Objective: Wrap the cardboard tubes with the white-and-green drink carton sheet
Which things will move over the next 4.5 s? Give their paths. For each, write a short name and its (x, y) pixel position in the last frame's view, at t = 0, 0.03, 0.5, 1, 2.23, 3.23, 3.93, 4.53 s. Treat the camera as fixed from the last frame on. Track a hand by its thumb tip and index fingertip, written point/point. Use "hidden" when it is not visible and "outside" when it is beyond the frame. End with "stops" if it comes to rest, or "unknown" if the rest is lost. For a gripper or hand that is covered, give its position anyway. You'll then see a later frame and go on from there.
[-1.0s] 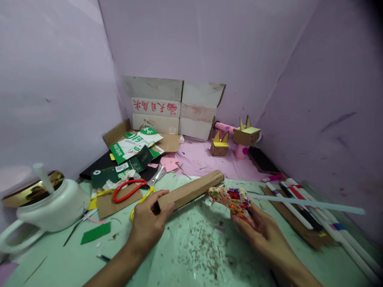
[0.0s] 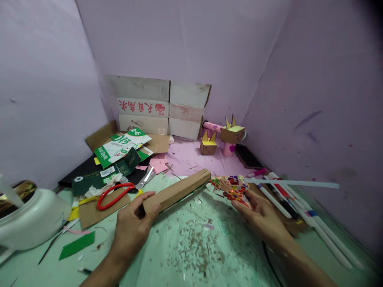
colorful patterned hot glue gun: (232, 187) (232, 187) (232, 188) (234, 188) (210, 206) (202, 217) (204, 213) (233, 182)
left hand: (159, 203)/(154, 195) (159, 203)/(154, 195) (160, 205)/(155, 195) (160, 204)/(156, 195) (164, 207)/(161, 197) (163, 207)/(164, 196) (162, 207)/(166, 196) (155, 201)/(158, 193)
right hand: (231, 199)/(229, 193) (231, 199)/(229, 193) (231, 200)/(229, 192) (232, 198)/(231, 192) (210, 222)/(206, 216) (203, 234)/(200, 231) (204, 227)/(203, 222) (231, 192)/(241, 201)

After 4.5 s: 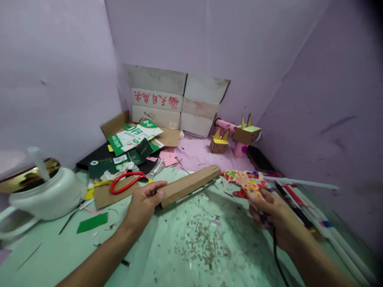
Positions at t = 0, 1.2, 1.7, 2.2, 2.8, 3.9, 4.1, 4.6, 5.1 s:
brown cardboard tube: (189, 185) (191, 195) (194, 195) (195, 194) (199, 199) (207, 197) (209, 198) (214, 196) (215, 191)
colorful patterned hot glue gun: (247, 182) (228, 166) stops
left hand: (167, 190)/(168, 184) (171, 198)/(173, 184) (179, 206)/(187, 190) (182, 204)/(187, 189) (184, 209)/(190, 195) (180, 206)/(191, 193) (181, 206)/(191, 193) (182, 208)/(191, 186) (172, 194)/(170, 191)
right hand: (244, 191)/(253, 201) (214, 204)/(208, 179) (210, 204)/(202, 182) (210, 203)/(203, 178) (220, 211)/(210, 179) (226, 213)/(228, 199) (228, 212)/(232, 200) (232, 207)/(233, 201) (237, 202)/(239, 197)

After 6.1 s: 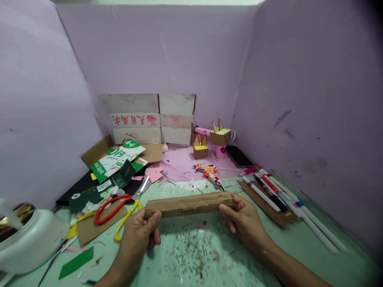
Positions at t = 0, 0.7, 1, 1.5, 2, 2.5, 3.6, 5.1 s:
brown cardboard tube: (190, 205) (194, 203) (190, 206) (191, 206) (191, 210) (168, 188) (174, 194) (185, 206)
left hand: (163, 209)/(158, 222) (168, 214)/(168, 218) (168, 216)/(167, 213) (170, 218)/(168, 221) (170, 222)/(166, 217) (153, 206)/(151, 202) (160, 209)/(157, 208) (157, 221)/(155, 207)
right hand: (216, 206)/(219, 204) (222, 201)/(222, 200) (217, 204)/(219, 203) (212, 210)/(217, 204) (215, 213)/(219, 203) (218, 187)/(216, 177) (189, 193)/(189, 187) (189, 214)/(187, 201)

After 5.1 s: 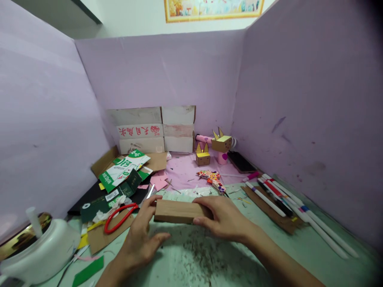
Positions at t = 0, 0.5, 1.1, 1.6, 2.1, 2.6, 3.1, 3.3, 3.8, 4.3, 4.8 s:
brown cardboard tube: (190, 213) (186, 227) (186, 225) (184, 223) (185, 223) (185, 223) (185, 224) (185, 224) (184, 224) (186, 221) (170, 186)
left hand: (165, 228)/(163, 214) (182, 244)/(180, 221) (174, 236)/(179, 221) (172, 233)/(178, 218) (171, 231)/(177, 218) (172, 231)/(177, 219) (173, 232)/(178, 218) (173, 231)/(178, 218) (173, 232)/(178, 218) (170, 228)/(177, 213) (164, 196)/(162, 187)
right hand: (195, 221)/(193, 207) (190, 238)/(188, 222) (193, 237)/(188, 219) (198, 234)/(193, 215) (200, 231)/(195, 217) (199, 231)/(196, 218) (199, 231)/(195, 218) (199, 231)/(195, 218) (199, 231)/(195, 217) (198, 235)/(191, 211) (254, 167)/(253, 178)

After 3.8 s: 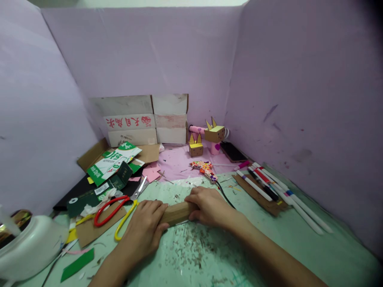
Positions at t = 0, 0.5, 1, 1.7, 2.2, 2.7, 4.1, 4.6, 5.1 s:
brown cardboard tube: (176, 213) (177, 211) (162, 177) (171, 184) (189, 193) (195, 186) (190, 177) (212, 184) (212, 186)
left hand: (164, 221)/(169, 208) (161, 218)/(168, 203) (155, 187)/(154, 179) (167, 184)/(166, 189) (177, 200)/(180, 198) (159, 187)/(159, 184) (179, 192)/(177, 195) (202, 204)/(201, 208) (201, 205)/(197, 201)
right hand: (190, 219)/(187, 206) (189, 223)/(183, 201) (244, 155)/(243, 166) (227, 178)/(228, 194) (226, 181)/(222, 175) (221, 185)/(217, 185) (217, 180)/(214, 171) (219, 185)/(213, 183) (229, 173)/(223, 174)

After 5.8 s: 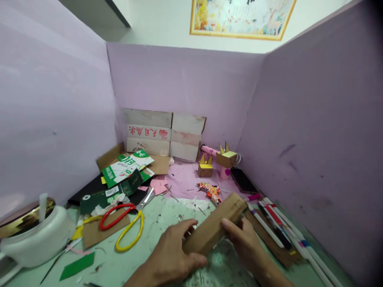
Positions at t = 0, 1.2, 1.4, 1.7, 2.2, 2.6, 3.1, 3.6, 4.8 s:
brown cardboard tube: (214, 226) (184, 218) (181, 218) (180, 217) (173, 251) (185, 250) (201, 223) (187, 201) (173, 190)
left hand: (203, 257)/(201, 225) (172, 209)/(166, 200) (170, 207)/(164, 199) (168, 198)/(161, 189) (177, 206)/(178, 201) (189, 213)/(189, 204) (202, 261)/(200, 227) (170, 219)/(172, 207) (135, 171)/(133, 167)
right hand: (225, 216)/(221, 212) (200, 239)/(191, 215) (200, 238)/(193, 223) (187, 252)/(185, 217) (176, 244)/(178, 210) (199, 205)/(205, 192) (211, 195)/(207, 197) (215, 193)/(215, 189) (198, 212)/(197, 205)

